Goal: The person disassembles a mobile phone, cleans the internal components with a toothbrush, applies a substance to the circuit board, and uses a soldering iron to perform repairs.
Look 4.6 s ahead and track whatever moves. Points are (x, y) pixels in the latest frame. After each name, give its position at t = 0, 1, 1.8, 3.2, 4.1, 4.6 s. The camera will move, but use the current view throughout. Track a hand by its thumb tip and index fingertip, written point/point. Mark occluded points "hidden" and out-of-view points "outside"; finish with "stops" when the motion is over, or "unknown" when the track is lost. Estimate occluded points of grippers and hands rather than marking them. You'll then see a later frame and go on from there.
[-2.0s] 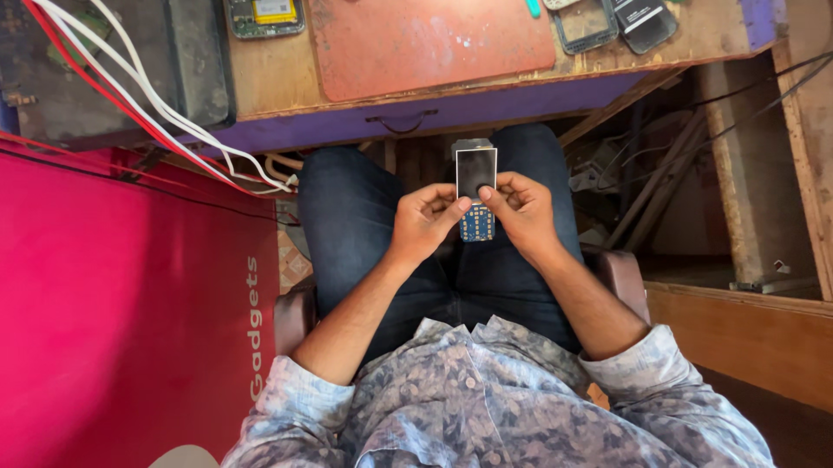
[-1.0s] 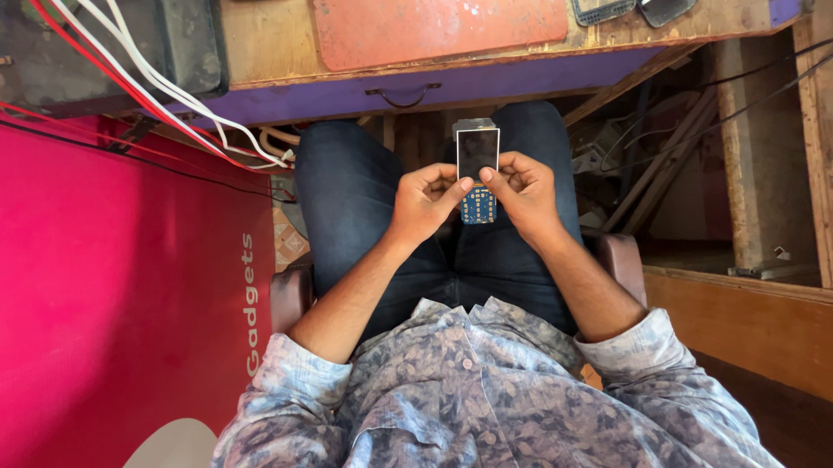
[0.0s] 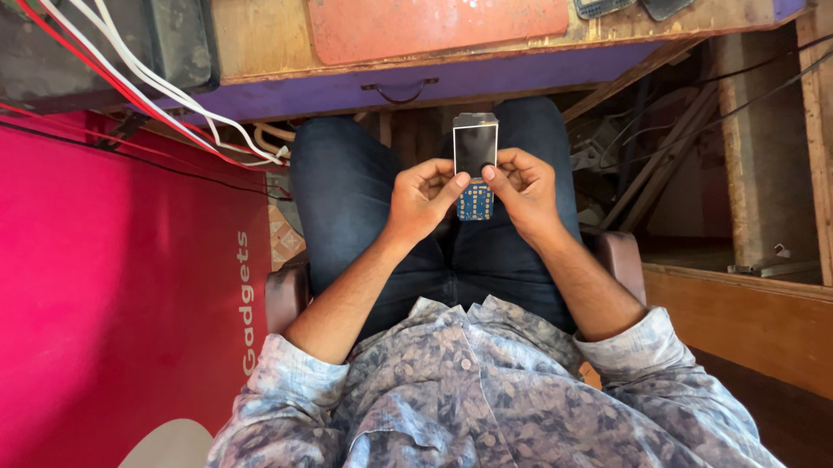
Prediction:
blue phone circuit board with screen: (475, 166) (476, 162) (476, 164) (475, 165) (460, 155) (462, 153)
right hand: (486, 171)/(482, 163) (490, 168)/(486, 159) (490, 169)/(485, 159) (488, 171)/(485, 160) (820, 226)/(702, 165) outside/(679, 442)

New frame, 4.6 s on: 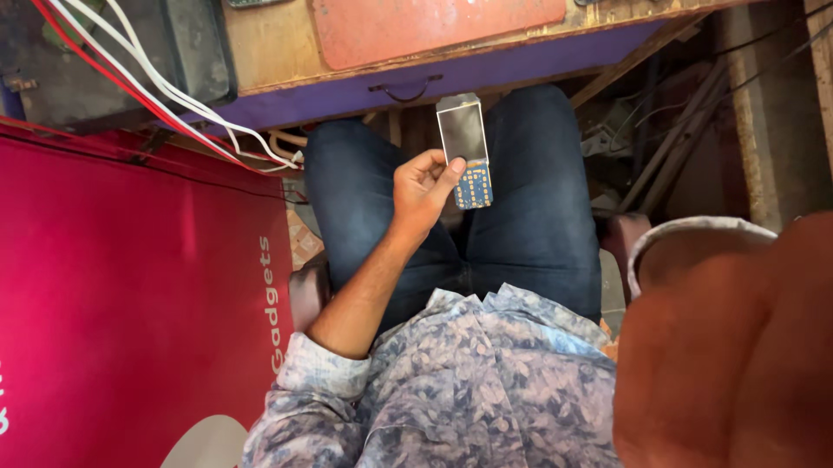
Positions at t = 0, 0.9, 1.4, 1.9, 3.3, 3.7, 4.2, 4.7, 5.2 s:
blue phone circuit board with screen: (466, 151) (464, 157) (476, 152) (484, 143) (478, 153) (478, 152) (467, 157) (485, 155) (471, 148)
left hand: (460, 164)/(463, 165) (458, 171)/(461, 172) (471, 159)/(475, 159) (478, 155)/(481, 156) (470, 164)/(474, 162) (469, 165)/(473, 166) (464, 167)/(468, 166) (478, 169)/(482, 168) (464, 162)/(466, 163)
right hand: outside/(664, 419) outside/(651, 443) (693, 466)/(595, 396) (656, 457)/(569, 393) (538, 452)/(504, 388) (514, 440)/(496, 382) (520, 408)/(512, 349) (510, 423)/(500, 370) (499, 359)/(504, 307)

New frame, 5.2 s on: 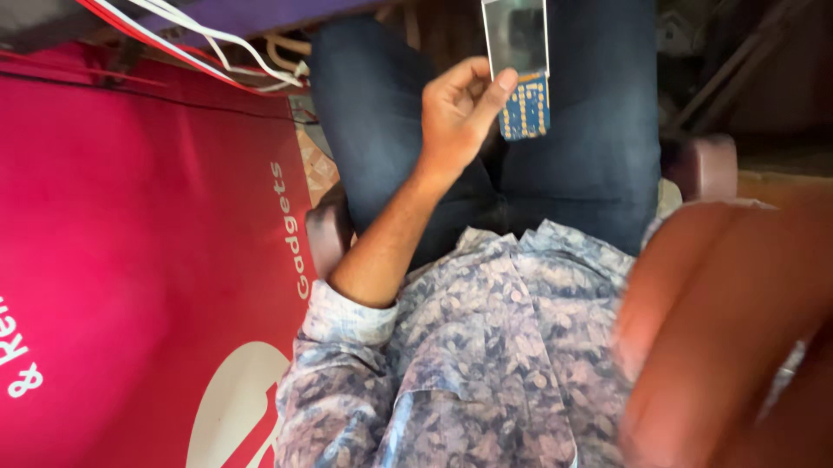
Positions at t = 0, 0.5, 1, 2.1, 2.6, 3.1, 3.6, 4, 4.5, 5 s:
blue phone circuit board with screen: (521, 62) (580, 4) outside outside outside outside outside outside outside outside
left hand: (510, 82)/(511, 84) (566, 47)/(568, 35) outside outside unknown
right hand: (566, 370)/(584, 311) (603, 19)/outside outside (507, 122)/(521, 117) (524, 130)/(532, 124) (528, 121)/(538, 116) (502, 113)/(513, 109) (492, 110)/(505, 100) (494, 115)/(508, 105) (496, 115)/(511, 105)

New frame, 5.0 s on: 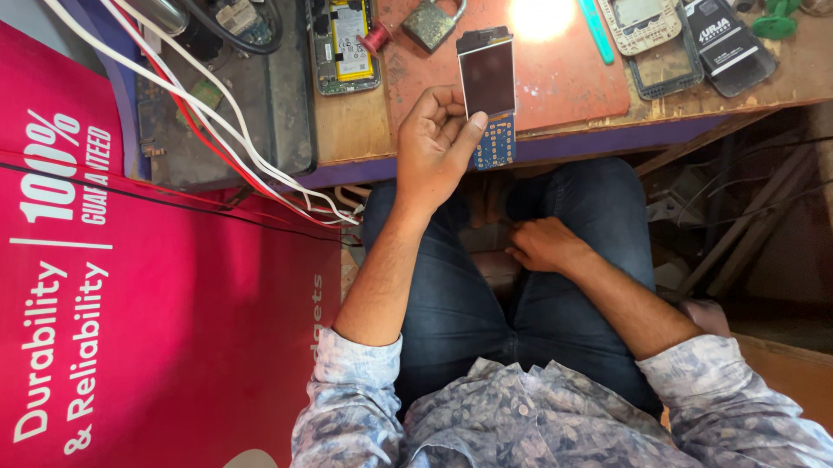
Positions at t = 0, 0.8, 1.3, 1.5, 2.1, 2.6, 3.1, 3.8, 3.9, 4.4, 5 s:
blue phone circuit board with screen: (489, 101) (493, 97) (492, 100) (491, 100) (491, 100) (490, 99) (490, 101) (489, 101) (489, 101) (536, 150) (589, 242)
left hand: (481, 118)/(473, 98) (483, 114)/(476, 95) (484, 118)/(475, 99) (483, 118)/(474, 99) (481, 119)/(475, 97) (480, 119)/(472, 98) (481, 118)/(471, 96) (479, 119)/(469, 95) (479, 118)/(469, 95) (515, 169)/(538, 131) (566, 266)/(601, 253)
right hand: (510, 253)/(522, 246) (510, 251)/(521, 242) (509, 252)/(523, 244) (511, 250)/(524, 243) (509, 252)/(523, 245) (510, 252)/(522, 244) (510, 254)/(521, 246) (509, 255)/(521, 247) (509, 255)/(521, 247) (576, 193)/(553, 180) (606, 226)/(581, 200)

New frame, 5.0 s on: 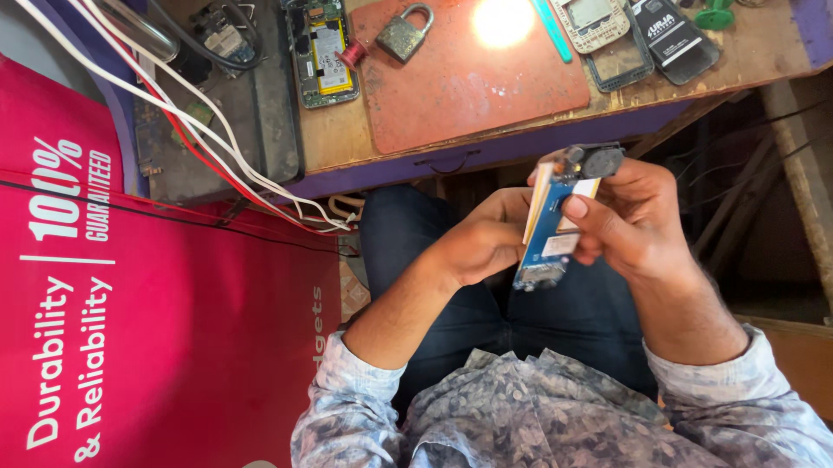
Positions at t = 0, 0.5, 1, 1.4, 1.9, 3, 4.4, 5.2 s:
blue phone circuit board with screen: (562, 216) (583, 210) (527, 189) (541, 191) (551, 210) (552, 210) (528, 168) (520, 165)
left hand: (542, 239)/(576, 227) (549, 237)/(578, 209) (488, 228)/(528, 160) (491, 241)/(523, 195) (499, 268)/(526, 214) (486, 271)/(514, 226) (479, 216)/(517, 179) (478, 208)/(512, 176)
right hand: (576, 199)/(553, 177) (590, 188)/(569, 173) (593, 295)/(619, 254) (549, 292)/(579, 278) (559, 294)/(586, 283) (560, 298)/(588, 284) (539, 265)/(569, 246) (591, 248)/(592, 246)

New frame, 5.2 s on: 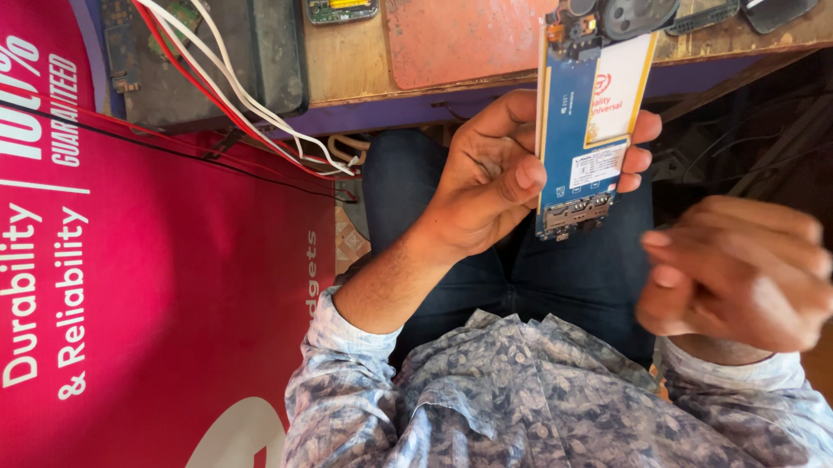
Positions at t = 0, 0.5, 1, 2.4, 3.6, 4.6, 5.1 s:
blue phone circuit board with screen: (591, 120) (599, 122) (612, 131) (568, 64) hidden (521, 46) (519, 40)
left hand: (532, 169)/(573, 133) (522, 174)/(575, 135) (524, 188)/(580, 143) (538, 75)/(546, 46) unknown
right hand: (651, 228)/(651, 226) (652, 209)/(659, 198) (656, 187)/(669, 168) (571, 85)/(578, 73) unknown

